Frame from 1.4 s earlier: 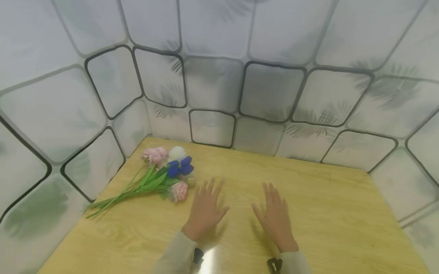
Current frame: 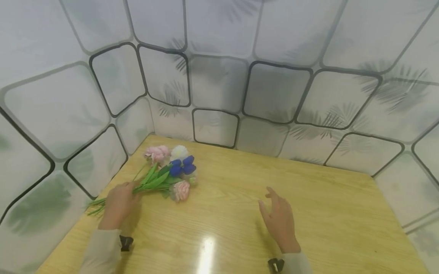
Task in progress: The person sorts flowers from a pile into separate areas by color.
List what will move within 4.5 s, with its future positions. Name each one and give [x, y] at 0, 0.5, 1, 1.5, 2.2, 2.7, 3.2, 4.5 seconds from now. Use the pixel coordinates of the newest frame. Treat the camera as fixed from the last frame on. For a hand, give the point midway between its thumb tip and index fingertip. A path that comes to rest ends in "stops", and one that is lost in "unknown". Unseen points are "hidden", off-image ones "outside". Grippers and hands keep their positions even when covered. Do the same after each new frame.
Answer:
blue tulip: [156, 181] [156, 181] [157, 180] [160, 164] [202, 151] [245, 169] [247, 170] [273, 172]
left hand: [140, 188] [134, 192] [135, 191] [143, 177] [194, 173] [235, 192] [242, 193] [219, 191]
right hand: [263, 195] [264, 195] [264, 194] [263, 194] [256, 184] [248, 177] [241, 184] [266, 185]

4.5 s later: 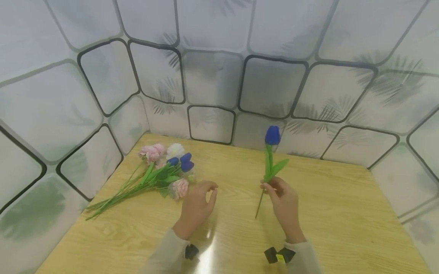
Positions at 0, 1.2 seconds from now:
blue tulip: [270, 168] [339, 180]
left hand: [216, 189] [151, 191]
right hand: [263, 182] [331, 192]

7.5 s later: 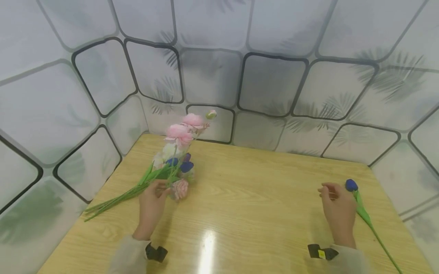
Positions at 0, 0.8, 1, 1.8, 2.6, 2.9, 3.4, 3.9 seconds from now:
pink two-bloom flower stem: [176, 155] [223, 161] [230, 163] [252, 173] [252, 173] [251, 173] [252, 175] [265, 175]
left hand: [170, 185] [212, 193] [219, 195] [235, 201] [240, 206] [243, 206] [243, 206] [229, 205]
right hand: [323, 186] [276, 185] [264, 187] [241, 191] [243, 187] [245, 188] [247, 190] [262, 188]

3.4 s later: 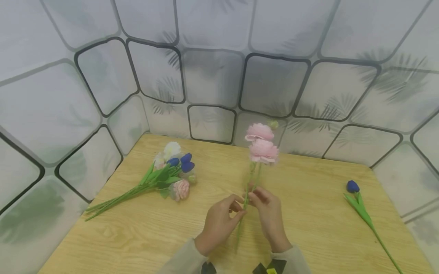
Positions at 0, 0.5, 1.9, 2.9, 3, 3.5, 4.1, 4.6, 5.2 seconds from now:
pink two-bloom flower stem: [254, 175] [268, 174] [316, 192] [299, 190] [294, 189] [279, 190] [274, 190] [274, 191] [271, 186]
left hand: [244, 207] [230, 205] [133, 182] [134, 190] [134, 190] [134, 190] [135, 189] [135, 189] [139, 194]
right hand: [248, 191] [263, 189] [317, 208] [300, 204] [296, 203] [280, 204] [274, 206] [276, 206] [279, 204]

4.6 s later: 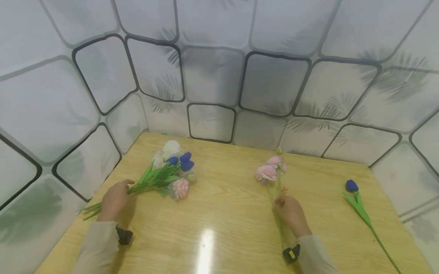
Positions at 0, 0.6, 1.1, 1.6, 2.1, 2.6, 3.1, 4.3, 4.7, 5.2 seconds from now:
white flower: [168, 151] [166, 153] [166, 152] [166, 152] [165, 154] [150, 152] [162, 134] [259, 146] [259, 149] [264, 151]
left hand: [134, 188] [137, 193] [137, 192] [140, 190] [143, 194] [136, 180] [153, 173] [247, 201] [252, 203] [256, 204]
right hand: [275, 205] [278, 203] [280, 202] [272, 196] [259, 191] [255, 188] [253, 183] [247, 178] [248, 180] [255, 184]

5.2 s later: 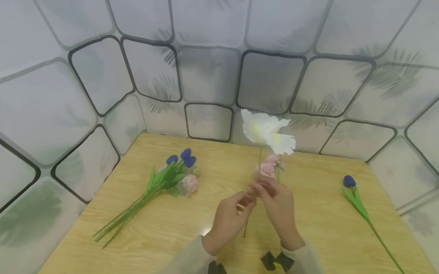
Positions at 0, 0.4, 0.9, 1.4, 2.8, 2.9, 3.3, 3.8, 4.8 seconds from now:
white flower: [262, 149] [294, 152] [313, 165] [312, 175] [309, 182] stops
blue tulip: [157, 176] [157, 176] [157, 176] [157, 176] [157, 176] [157, 176] [156, 176] [155, 176] [142, 171]
left hand: [254, 202] [227, 193] [169, 178] [139, 185] [138, 195] [138, 196] [139, 194] [144, 198] [135, 190]
right hand: [254, 182] [286, 182] [312, 190] [316, 198] [316, 203] [316, 203] [316, 203] [316, 203] [321, 198]

